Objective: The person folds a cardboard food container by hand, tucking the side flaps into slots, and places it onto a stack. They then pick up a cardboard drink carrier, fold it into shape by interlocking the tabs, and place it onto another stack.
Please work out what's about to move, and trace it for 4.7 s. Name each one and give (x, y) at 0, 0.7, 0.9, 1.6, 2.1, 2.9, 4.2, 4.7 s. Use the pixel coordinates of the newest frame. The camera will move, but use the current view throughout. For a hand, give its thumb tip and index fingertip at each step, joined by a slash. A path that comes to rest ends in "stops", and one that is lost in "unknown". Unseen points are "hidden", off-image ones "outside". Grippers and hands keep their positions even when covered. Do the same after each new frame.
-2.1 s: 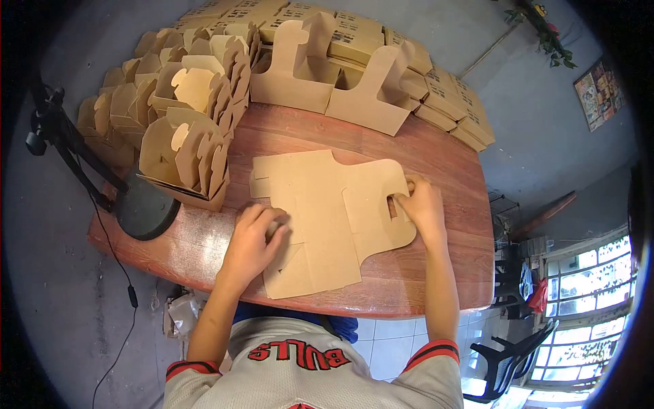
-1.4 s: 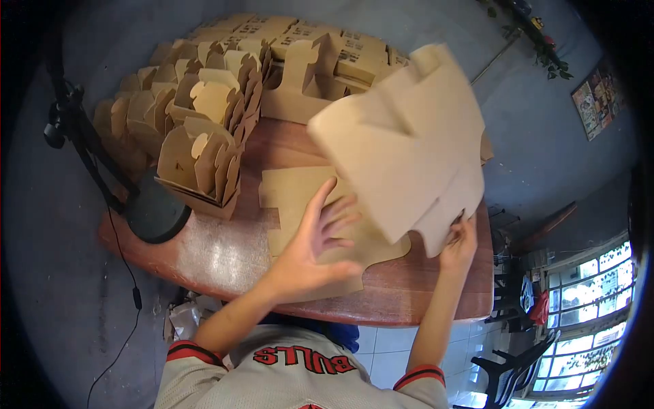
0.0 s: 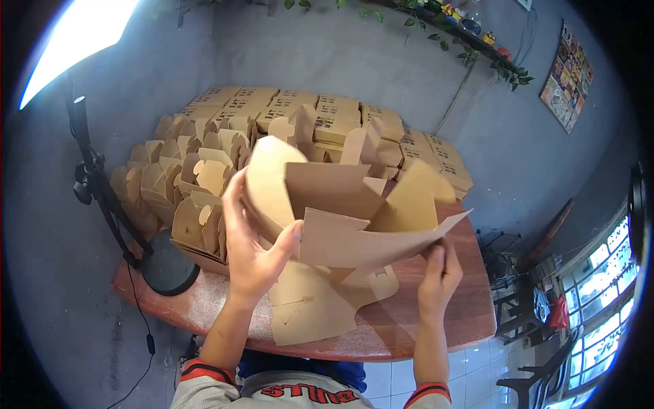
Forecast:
brown cardboard drink carrier: (353, 215) (369, 237) (363, 231) (378, 232) (379, 231) (376, 231) (373, 233) (378, 227)
left hand: (301, 224)/(248, 169) (293, 215)/(270, 161) (290, 215)/(273, 159) (335, 260)/(324, 176) (319, 229)/(345, 196) (313, 213)/(323, 188) (320, 209)/(326, 188) (331, 218)/(340, 207)
right hand: (429, 246)/(432, 229) (473, 235)/(434, 197) (461, 191)/(443, 181) (424, 205)/(431, 162) (458, 198)/(421, 169) (415, 207)/(416, 186) (426, 210)/(401, 193) (420, 202)/(406, 185)

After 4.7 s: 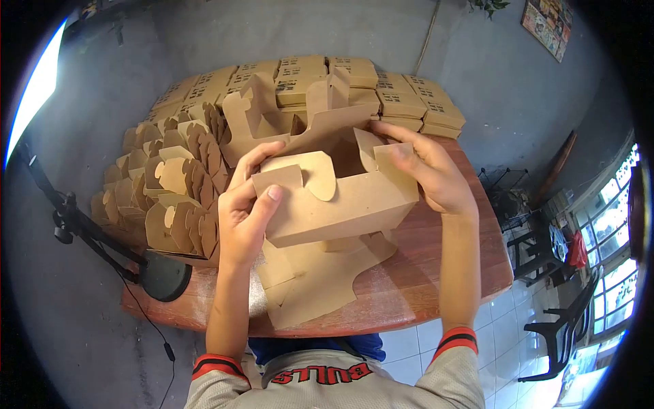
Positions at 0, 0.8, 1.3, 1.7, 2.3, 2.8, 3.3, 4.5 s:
brown cardboard drink carrier: (335, 189) (329, 197) (320, 199) (339, 195) (416, 195) (412, 140) (407, 131) (395, 128)
brown cardboard drink carrier: (315, 274) (315, 274) (315, 274) (315, 274) (315, 274) (315, 274) (315, 274) (290, 256)
left hand: (279, 189)/(291, 174) (279, 193)/(260, 137) (268, 187)/(273, 177) (321, 235)/(302, 168) (389, 191)/(372, 152) (386, 144)/(381, 136) (367, 159)/(368, 150) (266, 287)/(251, 263)
right hand: (388, 147)/(373, 131) (373, 194)/(365, 152) (357, 215)/(353, 161) (391, 227)/(381, 168) (449, 169)/(437, 170) (447, 131)/(441, 138) (434, 132)/(437, 142) (323, 256)/(333, 223)

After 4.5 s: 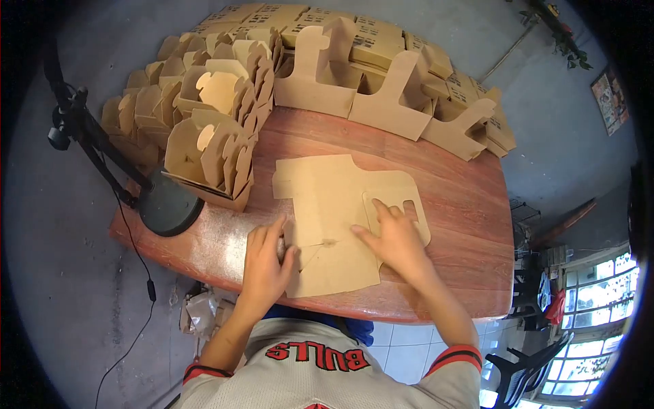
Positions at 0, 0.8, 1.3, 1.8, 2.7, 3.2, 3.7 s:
brown cardboard drink carrier: (339, 223) (443, 208) (476, 253) (482, 214) hidden hidden hidden
left hand: (290, 248)/(281, 217) (321, 224)/(311, 178) (428, 164)/(372, 49) (388, 174)/(421, 107) (406, 191)/(418, 157) (442, 244)/(423, 123) (417, 230)/(439, 145)
right hand: (360, 229)/(379, 198) (451, 214)/(431, 185) (486, 239)/(458, 205) (494, 210)/(463, 189) (516, 319)/(557, 258) (505, 273)/(526, 231) (505, 250)/(522, 218)

